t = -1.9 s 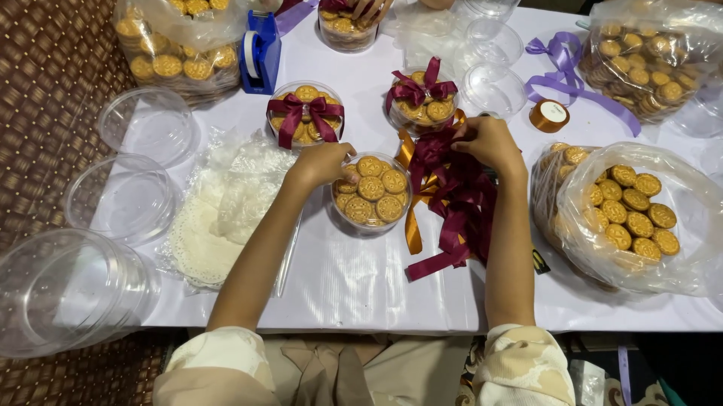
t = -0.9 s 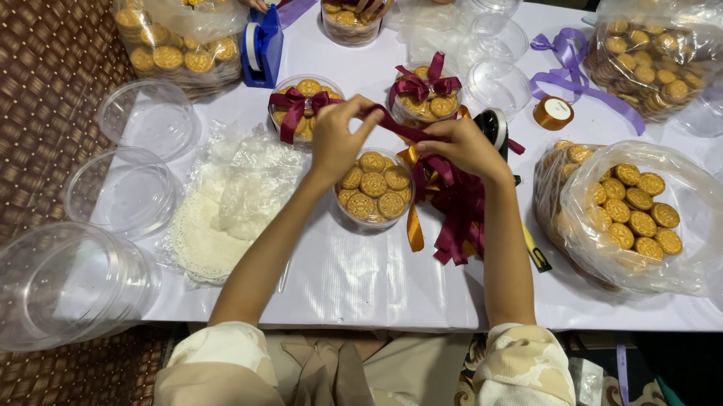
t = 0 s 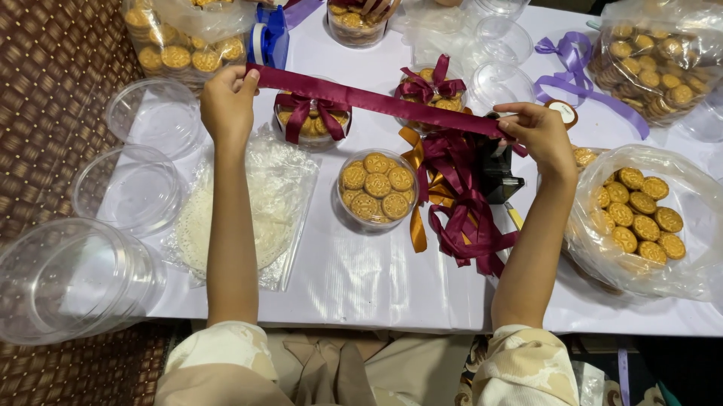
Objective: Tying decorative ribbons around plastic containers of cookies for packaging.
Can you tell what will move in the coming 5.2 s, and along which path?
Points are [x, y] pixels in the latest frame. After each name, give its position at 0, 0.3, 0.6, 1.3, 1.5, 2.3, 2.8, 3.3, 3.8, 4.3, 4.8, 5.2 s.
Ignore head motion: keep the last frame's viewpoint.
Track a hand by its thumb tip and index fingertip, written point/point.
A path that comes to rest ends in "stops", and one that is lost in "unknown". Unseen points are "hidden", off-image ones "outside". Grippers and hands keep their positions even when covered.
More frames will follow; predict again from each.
maroon ribbon strip: [384, 104] [387, 108] [393, 141] [385, 229] [379, 244] [377, 308] [298, 319] stops
round clear plastic container of cookies: [376, 191] [376, 191] [376, 191] [376, 191] [376, 191] [376, 191] [376, 191] [380, 188] [396, 226] [382, 243] [377, 227] [376, 225]
left hand: [252, 75]/[253, 74] [255, 76]/[255, 79] [281, 84]/[273, 87] [272, 112]/[254, 85] [252, 155]/[241, 135] [304, 217]/[294, 197] [351, 205]/[339, 175] [343, 191]/[338, 170] [364, 244]/[350, 208] [357, 259]/[338, 229] [362, 240]/[338, 213] [329, 233]/[327, 204]
right hand: [502, 124]/[497, 109] [507, 125]/[512, 116] [490, 130]/[489, 121] [511, 159]/[506, 148] [508, 191]/[505, 181] [449, 227]/[455, 212] [423, 211]/[435, 196] [402, 201]/[426, 182] [422, 245]/[448, 216] [405, 262]/[432, 232] [397, 243]/[425, 215] [424, 233]/[429, 208]

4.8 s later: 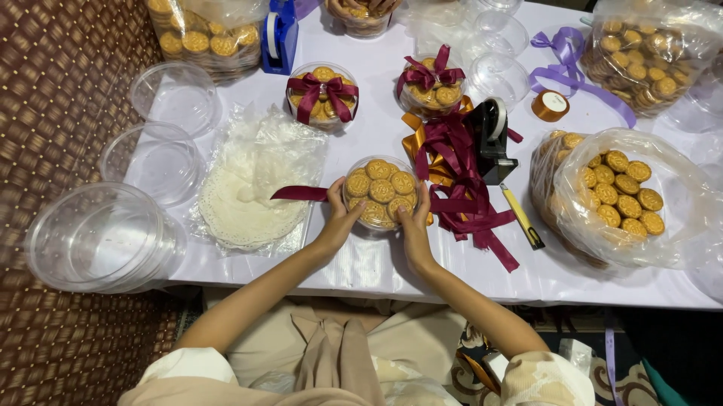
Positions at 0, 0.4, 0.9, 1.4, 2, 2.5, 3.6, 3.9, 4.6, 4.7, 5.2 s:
maroon ribbon strip: [316, 194] [316, 194] [320, 191] [319, 183] [400, 178] [389, 152] [332, 167] [330, 168] [365, 157] [368, 160] [368, 169]
left hand: [366, 203]/[344, 180] [336, 196]/[336, 168] [299, 181]/[293, 182] [306, 168]/[303, 151] [384, 189]/[388, 167] [381, 203]/[381, 187] [320, 156]/[331, 162] [317, 167]/[325, 156] [357, 181]/[359, 170] [361, 184]/[362, 171] [372, 191]/[372, 171]
right hand: [398, 205]/[424, 182] [422, 199]/[428, 177] [447, 207]/[450, 203] [450, 182]/[452, 163] [395, 188]/[400, 173] [408, 186]/[402, 184] [433, 175]/[437, 167] [442, 180]/[443, 160] [407, 180]/[418, 167] [402, 180]/[413, 167] [401, 183]/[411, 164]

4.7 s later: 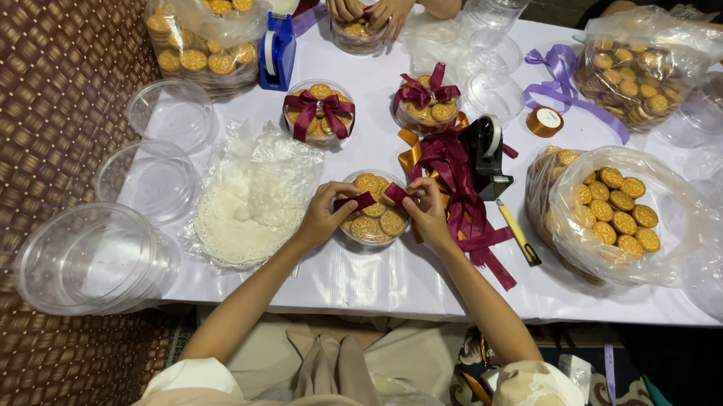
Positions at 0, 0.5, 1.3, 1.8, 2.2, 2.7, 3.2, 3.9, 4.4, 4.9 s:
right hand: [399, 200]/[410, 187] [398, 203]/[408, 183] [415, 187]/[417, 174] [425, 185]/[427, 168] [421, 188]/[423, 176] [387, 199]/[389, 182] [383, 198]/[392, 170] [382, 197]/[390, 169] [498, 167]/[496, 158] [493, 156]/[487, 164]

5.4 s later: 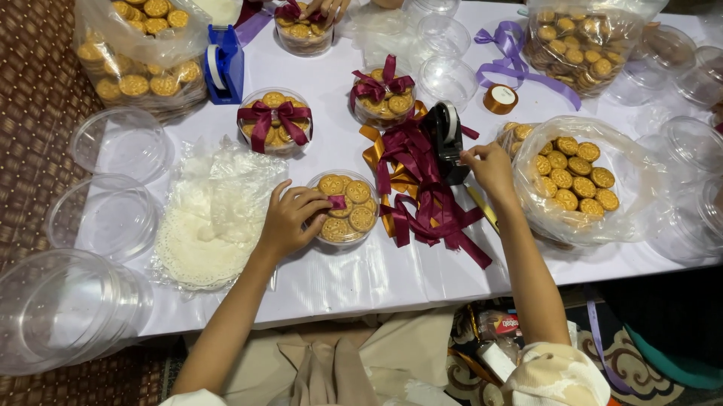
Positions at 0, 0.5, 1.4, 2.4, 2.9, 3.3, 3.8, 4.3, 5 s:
left hand: [326, 215]/[330, 206] [327, 215]/[330, 206] [323, 218]/[327, 209] [325, 220]/[335, 213] [334, 235]/[336, 214] [334, 238]/[338, 214] [335, 237]/[341, 212] [332, 239]/[339, 213] [333, 242]/[341, 214]
right hand: [460, 155]/[463, 162] [461, 175]/[461, 180] [343, 200]/[337, 196] [335, 202]/[330, 197] [335, 206]/[331, 197] [335, 206]/[336, 172] [337, 187]/[342, 163] [395, 190]/[386, 187] [390, 195]/[375, 181]

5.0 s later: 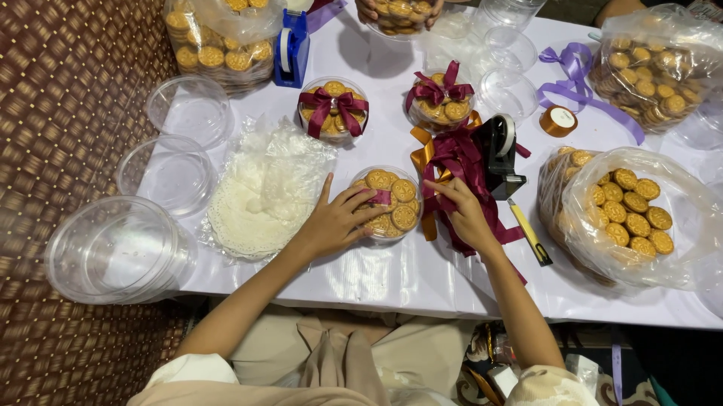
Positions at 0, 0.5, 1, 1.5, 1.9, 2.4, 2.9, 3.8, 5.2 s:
maroon ribbon strip: [382, 196] [383, 196] [386, 196] [389, 195] [399, 196] [401, 195] [403, 196] [401, 194] [391, 196]
right hand: [437, 197]/[425, 182] [394, 197]/[401, 196] [394, 206]/[392, 203] [407, 210]/[399, 207] [460, 175]/[453, 167] [520, 156]/[501, 167] [512, 155]/[511, 159] [514, 193]/[516, 204] [400, 190]/[403, 183]

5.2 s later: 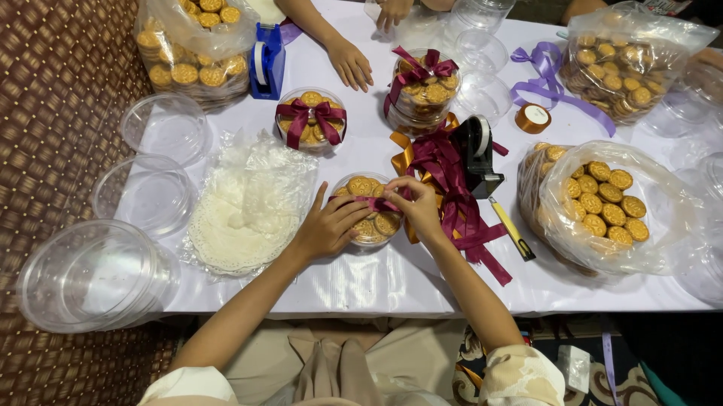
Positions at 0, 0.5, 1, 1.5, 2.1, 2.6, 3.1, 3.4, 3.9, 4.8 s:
left hand: [360, 232]/[371, 208] [360, 232]/[368, 211] [361, 237]/[372, 212] [363, 238]/[374, 213] [364, 236]/[374, 213] [365, 232]/[373, 214] [370, 234]/[371, 217] [374, 217]/[376, 205] [376, 204]/[371, 198] [379, 231]/[373, 212]
right hand: [383, 197]/[386, 191] [376, 206]/[387, 183] [374, 206]/[389, 187] [372, 208]/[386, 193] [370, 210]/[381, 189] [372, 195]/[382, 171] [373, 188]/[381, 173] [399, 188]/[398, 178] [392, 205]/[386, 201] [393, 205]/[386, 200]

